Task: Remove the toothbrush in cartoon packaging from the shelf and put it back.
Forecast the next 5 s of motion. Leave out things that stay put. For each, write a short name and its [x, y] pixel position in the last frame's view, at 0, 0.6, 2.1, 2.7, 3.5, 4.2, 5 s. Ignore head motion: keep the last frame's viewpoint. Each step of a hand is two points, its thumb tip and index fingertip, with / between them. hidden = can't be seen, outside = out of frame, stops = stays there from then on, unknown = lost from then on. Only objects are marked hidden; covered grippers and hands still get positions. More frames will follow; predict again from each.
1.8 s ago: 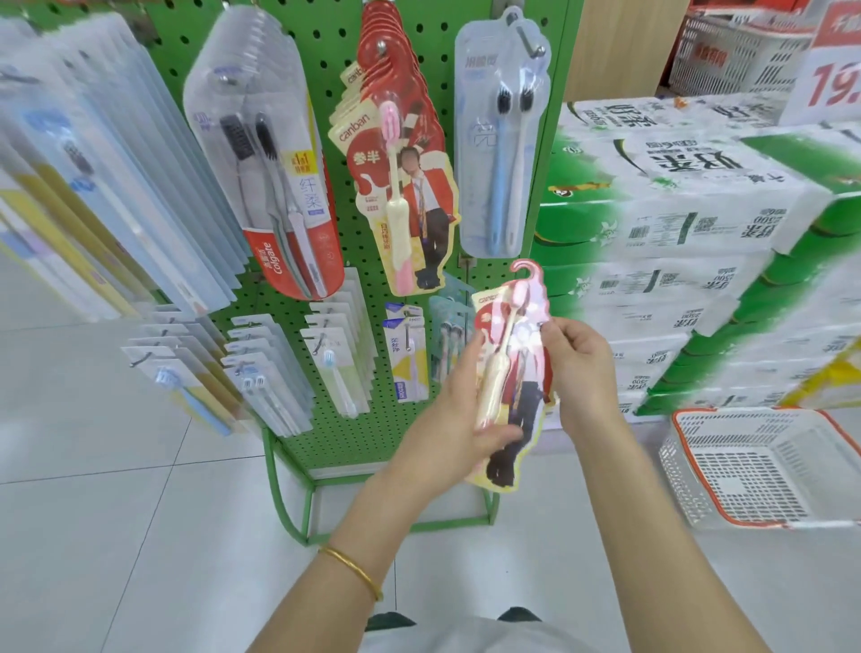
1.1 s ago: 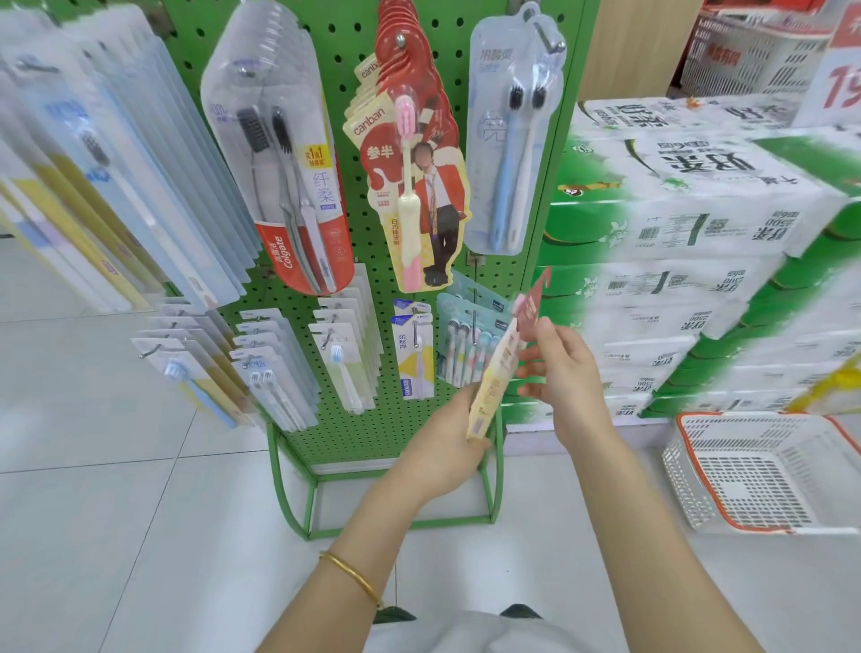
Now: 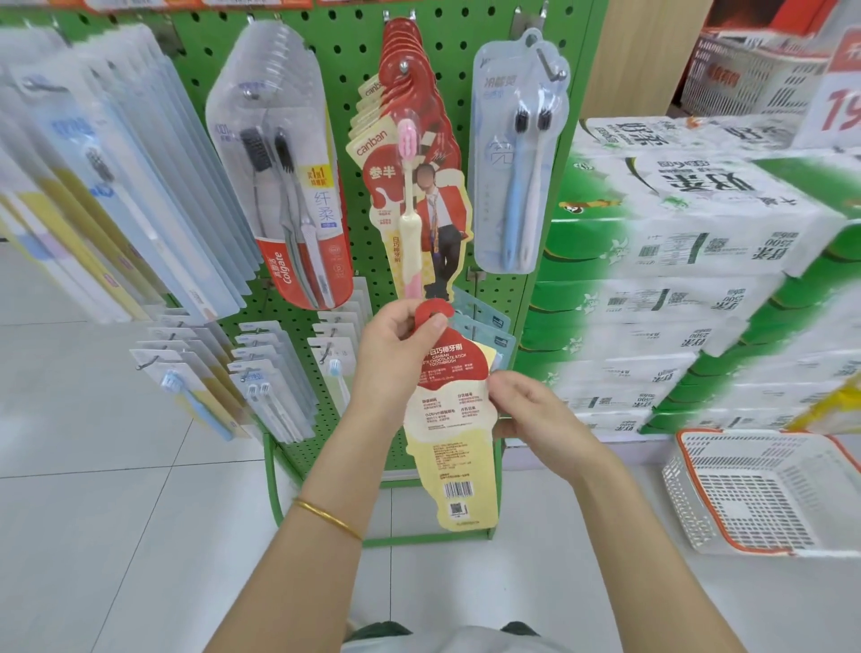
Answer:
pink toothbrush in red and yellow cartoon pack: [452, 415] [453, 379] [422, 222] [433, 207] [428, 204] [435, 204] [413, 201]
pink toothbrush in red and yellow cartoon pack: hidden hidden hidden hidden [401, 45] [466, 139] [524, 289]
left hand: [440, 318]/[444, 312] [444, 277]/[464, 252] [378, 175]/[361, 95] [391, 147]/[384, 76] [367, 135]/[367, 58] [380, 161]/[387, 87] [492, 227]/[474, 180]
right hand: [479, 381]/[465, 403] [452, 365]/[454, 358] [433, 187]/[436, 198] [467, 186]/[480, 171] [411, 22]/[413, 28] [489, 11]/[478, 6] [547, 139]/[539, 148]

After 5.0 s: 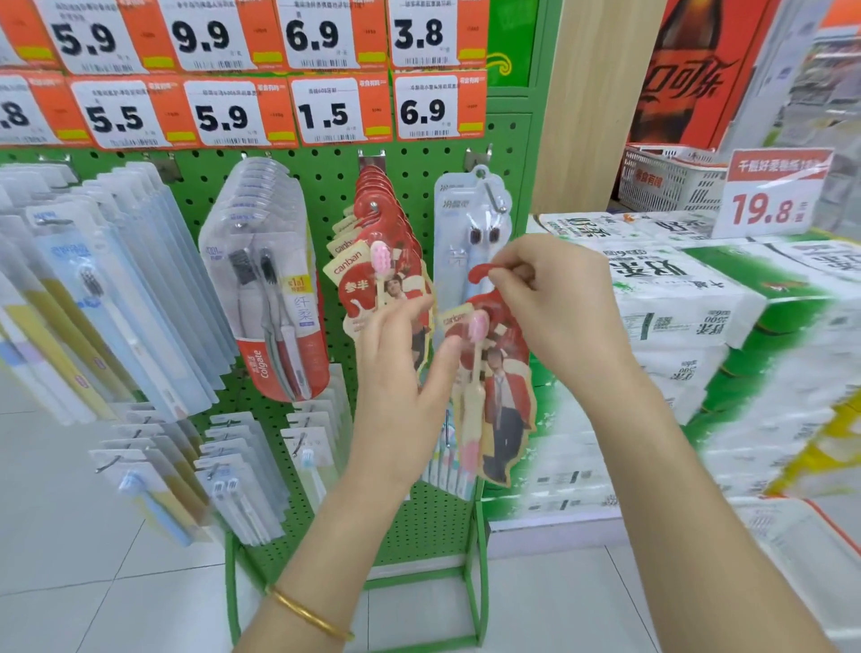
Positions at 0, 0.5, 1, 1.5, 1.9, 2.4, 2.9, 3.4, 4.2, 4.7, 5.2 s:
pink toothbrush in red and yellow cartoon pack: [487, 384] [487, 459] [496, 481] [535, 436] [531, 449] [489, 445] [448, 487] [441, 472] [400, 336] [392, 312] [396, 307]
left hand: [453, 332]/[437, 291] [473, 373]/[480, 370] [493, 412]/[453, 364] [545, 526]/[516, 429] [519, 556]/[501, 446] [487, 521]/[490, 490] [440, 399]/[430, 387] [420, 363]/[438, 352] [332, 274]/[342, 252] [356, 296]/[328, 236] [365, 302]/[352, 238]
right hand: [496, 258]/[491, 263] [502, 353]/[500, 377] [506, 408]/[499, 433] [570, 388]/[566, 418] [569, 403]/[557, 431] [515, 430]/[523, 423] [462, 470]/[459, 445] [463, 467]/[411, 452] [391, 323]/[426, 302] [371, 304]/[413, 288] [373, 305]/[403, 277]

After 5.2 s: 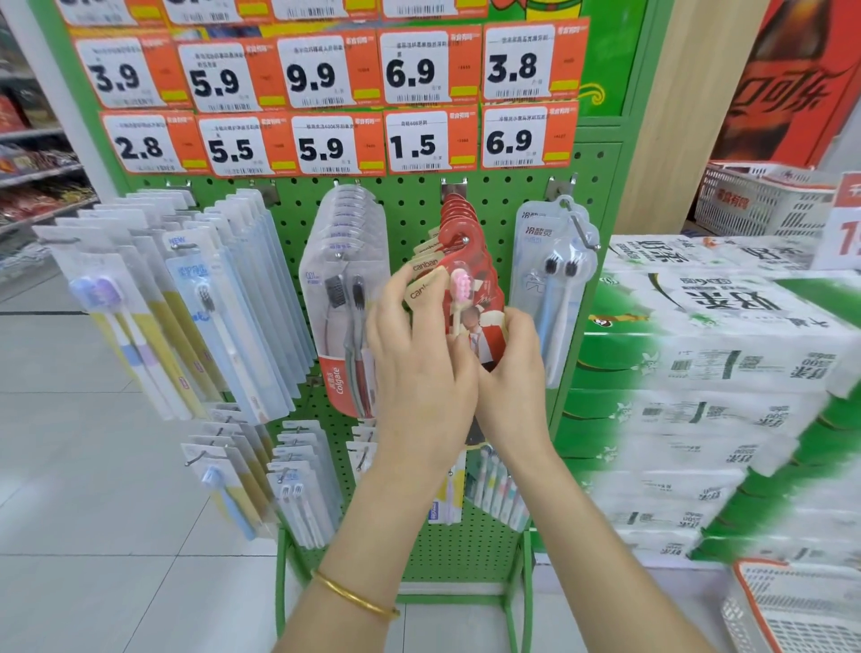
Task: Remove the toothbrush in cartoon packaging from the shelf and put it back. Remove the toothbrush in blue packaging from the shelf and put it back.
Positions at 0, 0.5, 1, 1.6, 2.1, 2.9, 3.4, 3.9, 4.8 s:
pink toothbrush in red and yellow cartoon pack: [471, 334] [473, 317] [472, 326] [475, 327] [458, 292] [458, 322] stops
twin toothbrushes in pale blue pack: [553, 287] [553, 287] [553, 287] [553, 287] [553, 287] [561, 282] [550, 281] [542, 297] [551, 335]
left hand: [448, 332]/[441, 269] [464, 323]/[458, 257] [461, 333]/[460, 266] [477, 339]/[476, 275] [510, 355]/[511, 299] [564, 312]/[577, 253] [563, 300]/[563, 245] [551, 302]/[551, 247] [542, 294]/[534, 241]
right hand: [453, 333]/[482, 306] [457, 309]/[481, 301] [454, 322]/[480, 304] [470, 334]/[502, 304] [509, 349]/[546, 316] [592, 288]/[607, 261] [578, 279]/[601, 240] [564, 288]/[569, 285] [594, 300]/[586, 300]

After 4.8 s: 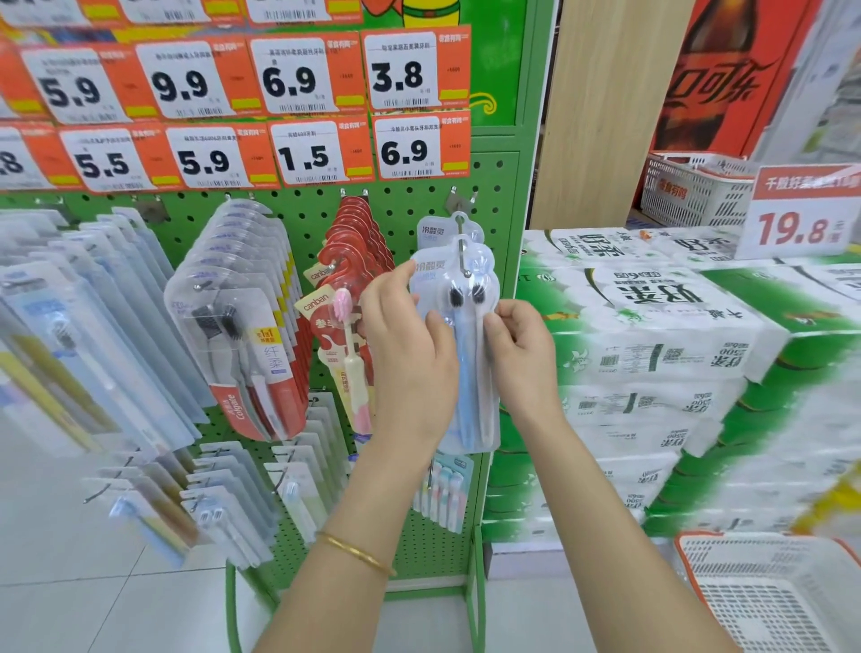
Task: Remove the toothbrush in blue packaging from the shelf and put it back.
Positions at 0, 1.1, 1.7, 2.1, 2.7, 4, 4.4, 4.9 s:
twin toothbrushes in pale blue pack: [460, 347] [467, 317] [470, 315] [436, 223] [415, 319] [475, 328] [486, 329] [478, 359]
left hand: [424, 317]/[414, 262] [465, 245]/[475, 232] [480, 206]/[477, 215] [484, 227]/[488, 226] [492, 185]/[496, 195] [491, 268]/[493, 256] [493, 270]/[491, 242] [444, 288]/[448, 247]
right hand: [491, 315]/[481, 316] [490, 287]/[474, 277] [477, 229]/[468, 214] [480, 223]/[471, 214] [489, 199]/[473, 201] [509, 231]/[503, 229] [483, 274]/[475, 282] [483, 293]/[477, 289]

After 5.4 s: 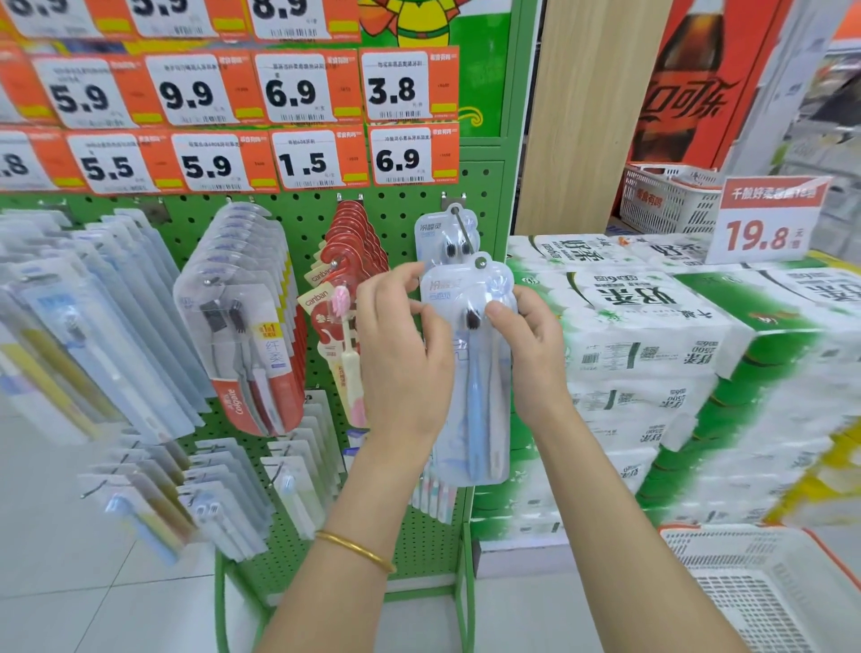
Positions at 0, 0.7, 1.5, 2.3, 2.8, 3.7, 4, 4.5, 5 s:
twin toothbrushes in pale blue pack: [471, 373] [464, 482] [500, 476] [506, 444] [489, 456] [490, 451] [499, 401] [471, 362] [458, 323]
left hand: [419, 307]/[421, 264] [461, 391]/[431, 368] [521, 524]/[472, 431] [499, 521]/[500, 460] [494, 490]/[501, 479] [475, 368]/[482, 353] [459, 331]/[487, 338] [438, 303]/[449, 303] [462, 330]/[403, 279]
right hand: [486, 303]/[483, 310] [471, 395]/[463, 393] [536, 402]/[523, 419] [535, 418]/[518, 420] [503, 428]/[504, 420] [480, 430]/[450, 438] [489, 409]/[499, 407] [469, 367]/[487, 368] [456, 327]/[475, 336]

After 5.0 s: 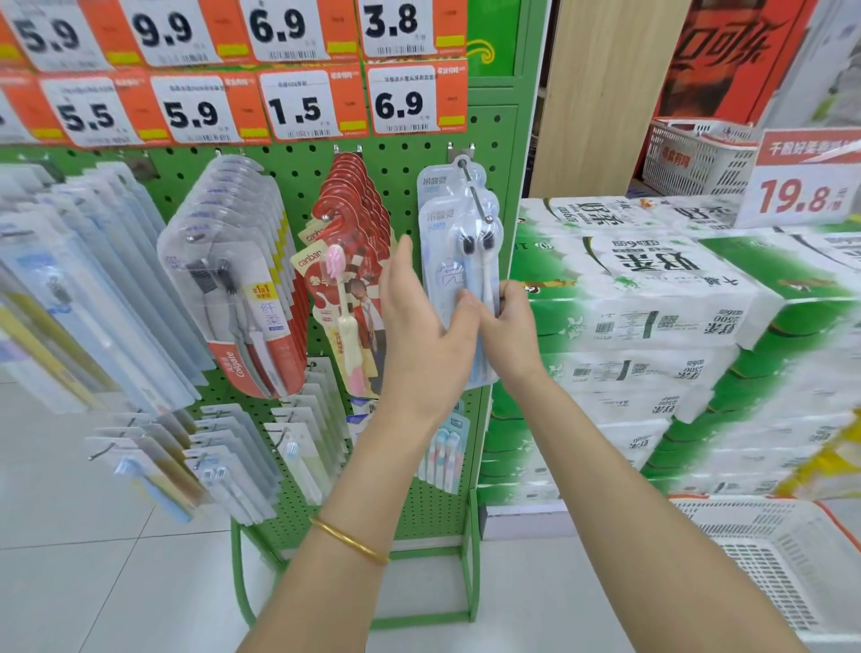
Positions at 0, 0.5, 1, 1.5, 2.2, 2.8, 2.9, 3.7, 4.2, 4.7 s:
twin toothbrushes in pale blue pack: [463, 285] [461, 261] [460, 263] [459, 262] [480, 311] [489, 338] [488, 339] [497, 327] [488, 342] [470, 294]
twin toothbrushes in pale blue pack: [444, 183] [444, 183] [443, 165] [455, 225] [471, 271] [491, 320] [488, 324] [382, 323] [344, 323] [354, 357]
left hand: [466, 292]/[403, 237] [471, 282]/[423, 222] [471, 276]/[428, 217] [470, 272]/[426, 218] [445, 276]/[423, 222] [442, 276]/[422, 227] [441, 270]/[421, 228] [394, 262]/[414, 301] [326, 244]/[352, 275] [340, 261]/[372, 290]
right hand: [462, 291]/[482, 301] [456, 274]/[496, 249] [445, 263]/[487, 223] [441, 264]/[453, 241] [467, 315]/[471, 279] [477, 337]/[475, 297] [483, 332]/[474, 297] [492, 313]/[472, 287] [482, 317]/[481, 308] [460, 272]/[454, 267]

